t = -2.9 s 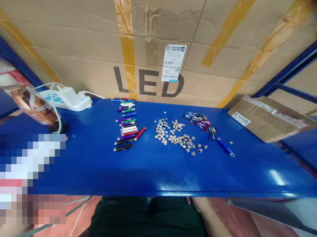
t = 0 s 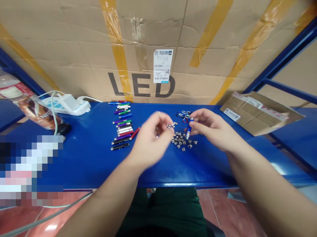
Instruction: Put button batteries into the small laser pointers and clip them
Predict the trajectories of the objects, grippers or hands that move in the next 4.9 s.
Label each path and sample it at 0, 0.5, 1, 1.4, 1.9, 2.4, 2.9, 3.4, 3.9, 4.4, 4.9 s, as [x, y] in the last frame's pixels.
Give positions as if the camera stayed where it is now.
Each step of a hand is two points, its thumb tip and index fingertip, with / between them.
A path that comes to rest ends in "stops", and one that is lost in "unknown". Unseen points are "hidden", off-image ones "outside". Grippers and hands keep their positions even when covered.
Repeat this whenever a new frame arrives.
blue laser pointer: [189, 129] [163, 113] [158, 119] [153, 127] [155, 129] [155, 129] [152, 128] [149, 126] [151, 124] [146, 123] [148, 120]
left hand: [172, 130]/[171, 127] [110, 56]/[102, 71] [156, 110]/[157, 107] [156, 128]/[156, 127] [156, 130]/[154, 132] [155, 130]/[152, 136] [156, 122]/[151, 136] [154, 127]/[153, 124] [152, 121]/[151, 123] [142, 123]/[142, 119] [145, 121]/[145, 118]
right hand: [187, 123]/[191, 118] [161, 114]/[163, 111] [160, 115]/[166, 117] [160, 125]/[162, 126] [158, 130]/[163, 128] [161, 130]/[162, 130] [162, 129]/[156, 130] [165, 126]/[162, 125] [169, 127]/[165, 126] stops

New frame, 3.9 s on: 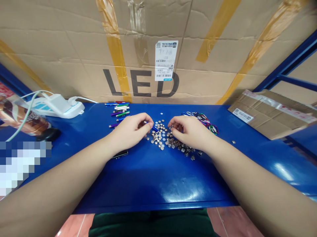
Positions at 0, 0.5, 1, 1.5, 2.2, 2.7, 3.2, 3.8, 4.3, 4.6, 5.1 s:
blue laser pointer: [152, 127] [147, 126] [149, 122] [116, 125] [107, 136] [100, 142] [121, 120] hidden hidden hidden hidden
red laser pointer: [133, 140] [133, 140] [133, 140] [133, 140] [133, 140] [133, 140] [133, 140] [135, 136] [138, 134] [140, 128] [154, 129]
left hand: [154, 125]/[153, 127] [142, 127]/[143, 122] [147, 125]/[146, 121] [119, 128]/[121, 123] [108, 135]/[116, 132] [103, 140]/[106, 132] [123, 120]/[126, 119] [141, 136]/[135, 135] [139, 136]/[135, 136] [141, 128]/[137, 132] [160, 132]/[158, 130]
right hand: [174, 131]/[169, 130] [172, 130]/[167, 128] [173, 131]/[168, 128] [174, 130]/[173, 127] [175, 131]/[173, 129] [176, 130]/[174, 128] [178, 127]/[177, 124] [198, 120]/[195, 120] [192, 133]/[190, 133] [192, 138]/[190, 139] [166, 129]/[165, 133]

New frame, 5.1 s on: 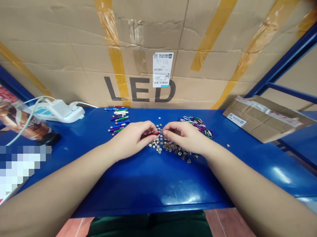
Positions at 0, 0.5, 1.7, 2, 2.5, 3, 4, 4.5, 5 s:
red laser pointer: [151, 134] [158, 134] [155, 135] [155, 136] [156, 134] [149, 133] [118, 123] stops
left hand: [157, 136]/[155, 134] [158, 134]/[161, 135] [159, 138]/[155, 142] [160, 135]/[155, 146] [157, 133]/[152, 141] [155, 137]/[156, 135] [122, 129]/[126, 126] [116, 126]/[117, 124] [121, 127]/[121, 125]
right hand: [163, 133]/[163, 137] [162, 137]/[166, 141] [162, 138]/[163, 141] [163, 138]/[164, 142] [165, 135]/[166, 140] [173, 137]/[177, 139] [189, 135]/[185, 135] [191, 137]/[188, 138] [191, 137]/[189, 137]

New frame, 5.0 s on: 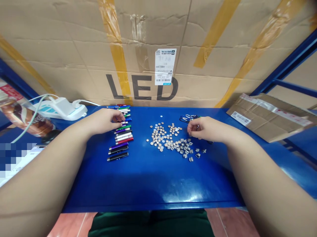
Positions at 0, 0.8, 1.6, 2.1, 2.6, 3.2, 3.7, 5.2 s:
black laser pointer: [118, 157] [118, 157] [118, 157] [118, 157] [119, 155] [128, 165] [151, 170] [154, 173]
left hand: [123, 124]/[123, 122] [122, 123]/[120, 121] [123, 112]/[118, 111] [122, 113]/[119, 119] [127, 146]/[128, 145] [128, 165]/[133, 161] [152, 173]/[159, 161] [156, 176]/[163, 164]
right hand: [193, 135]/[191, 136] [192, 138]/[187, 139] [193, 136]/[188, 136] [208, 126]/[210, 128] [203, 135]/[202, 137] [206, 155]/[203, 156] [171, 149]/[165, 147] [215, 153]/[218, 156]

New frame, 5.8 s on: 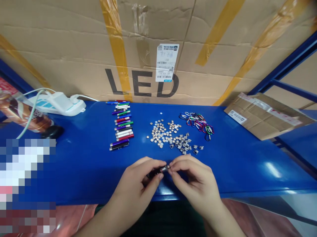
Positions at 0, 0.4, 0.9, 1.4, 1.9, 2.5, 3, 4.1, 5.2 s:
black laser pointer: [158, 171] [157, 172] [157, 173] [156, 174] [149, 162] [153, 158] [147, 160] [152, 161] [155, 133]
silver button battery: hidden hidden hidden hidden hidden hidden [161, 148] [160, 160] [161, 133]
left hand: [160, 173]/[168, 166] [160, 174]/[168, 165] [160, 174]/[168, 166] [156, 175]/[164, 172] [151, 164]/[162, 163] [149, 160]/[159, 162] [146, 161]/[153, 153] [148, 163]/[156, 158] [154, 137]/[160, 136]
right hand: [172, 169]/[171, 174] [170, 172]/[166, 177] [169, 178]/[164, 180] [168, 181]/[164, 181] [167, 168]/[159, 161] [164, 166]/[157, 159] [165, 157]/[158, 150] [163, 161]/[163, 167] [165, 138]/[161, 141]

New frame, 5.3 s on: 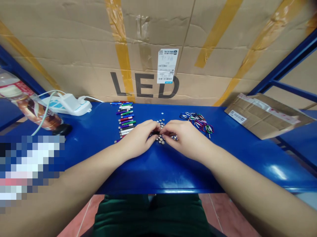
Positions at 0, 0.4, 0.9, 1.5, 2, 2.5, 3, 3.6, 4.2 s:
black laser pointer: [156, 132] [148, 131] [151, 131] [165, 97] [151, 131] [155, 138] [155, 138] [155, 138] [150, 137]
silver button battery: hidden hidden hidden hidden [168, 129] [162, 135] [161, 138] hidden hidden
left hand: [156, 134]/[160, 134] [151, 134]/[156, 133] [153, 134]/[157, 132] [166, 100]/[166, 96] [155, 135]/[156, 131] [159, 141]/[160, 137] [159, 141]/[159, 137] [158, 141]/[159, 138] [154, 140]/[156, 138]
right hand: [166, 135]/[162, 138] [166, 141]/[164, 143] [164, 144]/[163, 147] [169, 143]/[169, 144] [168, 132]/[171, 131] [163, 137]/[164, 137] [163, 138]/[163, 140] [164, 139]/[162, 141] [162, 145]/[160, 146]

